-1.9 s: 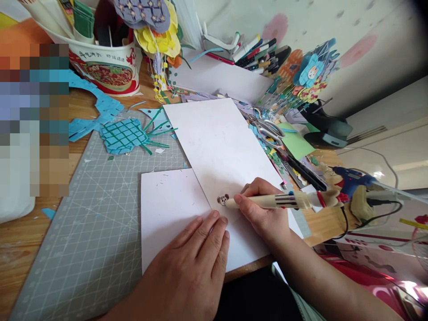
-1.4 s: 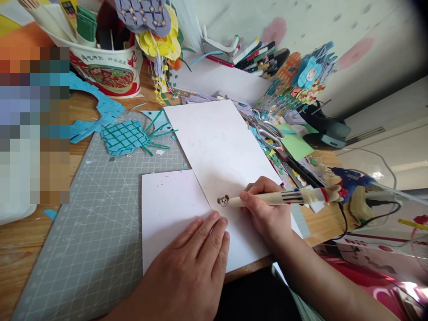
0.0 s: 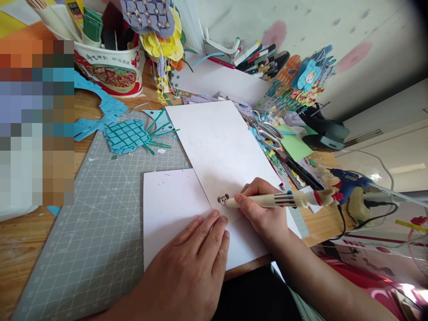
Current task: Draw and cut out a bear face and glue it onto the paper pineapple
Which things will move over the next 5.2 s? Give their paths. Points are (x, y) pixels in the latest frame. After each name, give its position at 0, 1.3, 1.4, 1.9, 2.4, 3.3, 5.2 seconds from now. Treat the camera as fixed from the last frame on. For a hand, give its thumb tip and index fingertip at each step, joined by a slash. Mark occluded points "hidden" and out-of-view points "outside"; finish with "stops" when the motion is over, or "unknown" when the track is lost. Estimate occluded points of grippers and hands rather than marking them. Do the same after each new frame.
cream multicolor ballpoint pen: (278, 200) (279, 199) (286, 192) (317, 235) (292, 218) (323, 207) (323, 207)
white drawing paper sheet: (219, 152) (219, 152) (219, 152) (219, 152) (219, 152) (212, 161) (131, 78)
left hand: (219, 259)/(228, 234) (223, 259)/(230, 233) (226, 260)/(230, 235) (217, 238)/(226, 230) (210, 227)/(213, 205) (194, 190)/(188, 174) (226, 158)/(224, 137)
right hand: (235, 195)/(247, 205) (239, 193)/(249, 202) (253, 187)/(260, 197) (275, 199)/(277, 182) (278, 197)/(275, 180) (254, 225)/(251, 194) (274, 153)/(262, 156)

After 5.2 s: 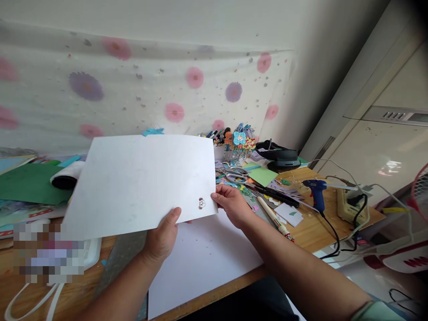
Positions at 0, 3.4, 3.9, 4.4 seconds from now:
large silver scissors: (233, 174) (199, 247) (218, 261) (215, 244)
right hand: (209, 193)/(211, 196) (197, 270)/(203, 276) (229, 297)/(218, 275) (222, 264)/(208, 260)

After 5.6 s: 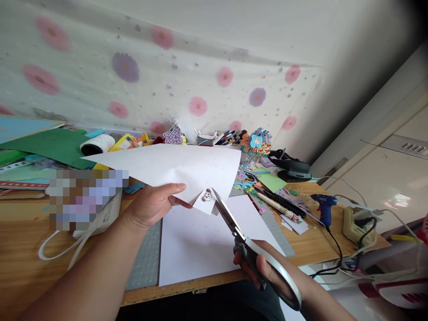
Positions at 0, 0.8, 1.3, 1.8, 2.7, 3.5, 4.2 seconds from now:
white drawing paper sheet: (179, 168) (175, 168) (175, 166) (181, 169) hidden (257, 168) hidden
large silver scissors: (242, 241) (244, 243) (242, 240) (245, 234) (269, 256) (266, 211) hidden
small paper piece with bear face: hidden hidden hidden (217, 198) hidden (230, 181) (197, 185)
left hand: (189, 184)/(192, 174) (194, 192)/(199, 186) (194, 191)/(199, 186) (215, 199)/(213, 204) unknown
right hand: (260, 257)/(237, 267) (256, 259)/(247, 276) (253, 252)/(245, 272) (249, 246)/(246, 262) (283, 282)/(277, 291) (265, 219)/(266, 234) unknown

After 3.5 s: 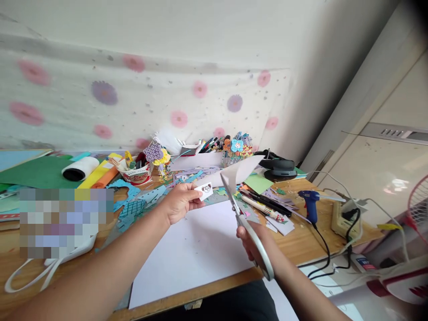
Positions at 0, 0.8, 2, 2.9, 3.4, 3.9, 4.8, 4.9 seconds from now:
white drawing paper sheet: (231, 174) hidden (205, 191) stops
large silver scissors: (241, 217) hidden (201, 188) (181, 207) (180, 208) (193, 194) (181, 209) (179, 210)
small paper piece with bear face: (205, 190) (175, 198) (170, 187) (157, 188) (153, 186) (163, 192) (153, 185) (152, 185)
left hand: (203, 186)/(205, 187) (173, 196)/(176, 199) (173, 188)/(174, 191) (157, 188)/(160, 191) (153, 185)/(157, 187) (164, 190)/(162, 197) (153, 184)/(153, 189) (151, 184)/(152, 189)

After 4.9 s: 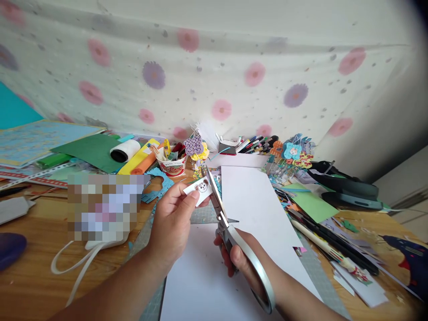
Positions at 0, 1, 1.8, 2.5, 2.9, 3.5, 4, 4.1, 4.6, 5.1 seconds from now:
small paper piece with bear face: (200, 190) (198, 189) (190, 191) (188, 190) (191, 193) (190, 185) (192, 186) stops
left hand: (200, 189)/(200, 195) (201, 189)/(196, 198) (191, 188)/(188, 193) (202, 193)/(201, 203) (204, 199)/(203, 211) (199, 195)/(198, 205) (199, 195)/(201, 200) (199, 194)/(201, 200) (198, 194)/(199, 201) (197, 191)/(196, 201)
right hand: (232, 249)/(220, 257) (233, 247)/(225, 256) (241, 248)/(232, 256) (235, 259)/(215, 255) (236, 260)/(215, 259) (239, 258)/(219, 259) (238, 261)/(216, 261) (240, 261)/(215, 260) (238, 259)/(219, 260) (237, 260)/(220, 259)

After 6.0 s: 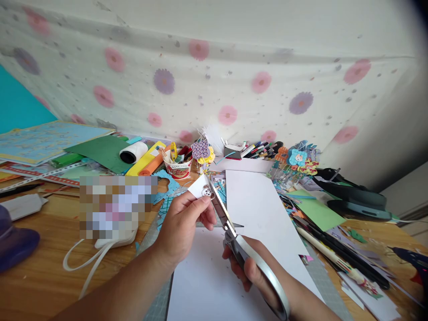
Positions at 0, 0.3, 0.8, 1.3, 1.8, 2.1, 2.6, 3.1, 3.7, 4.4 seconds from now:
small paper piece with bear face: (201, 188) (201, 188) (202, 190) (207, 188) (205, 188) (203, 187) (198, 186) (198, 180) (199, 187) (202, 189)
left hand: (210, 197)/(212, 215) (210, 197)/(208, 217) (203, 190)/(205, 202) (208, 194)/(209, 206) (206, 191)/(208, 201) (202, 189)/(202, 196) (194, 182)/(191, 189) (203, 183)/(200, 189) (206, 190)/(206, 197) (208, 193)/(209, 203)
right hand: (249, 269)/(226, 253) (249, 268)/(228, 252) (245, 265)/(229, 258) (246, 261)/(226, 255) (245, 258)/(227, 261) (245, 255)/(231, 260) (241, 257)/(231, 262) (239, 257)/(231, 261) (244, 259)/(225, 259) (245, 262)/(226, 263)

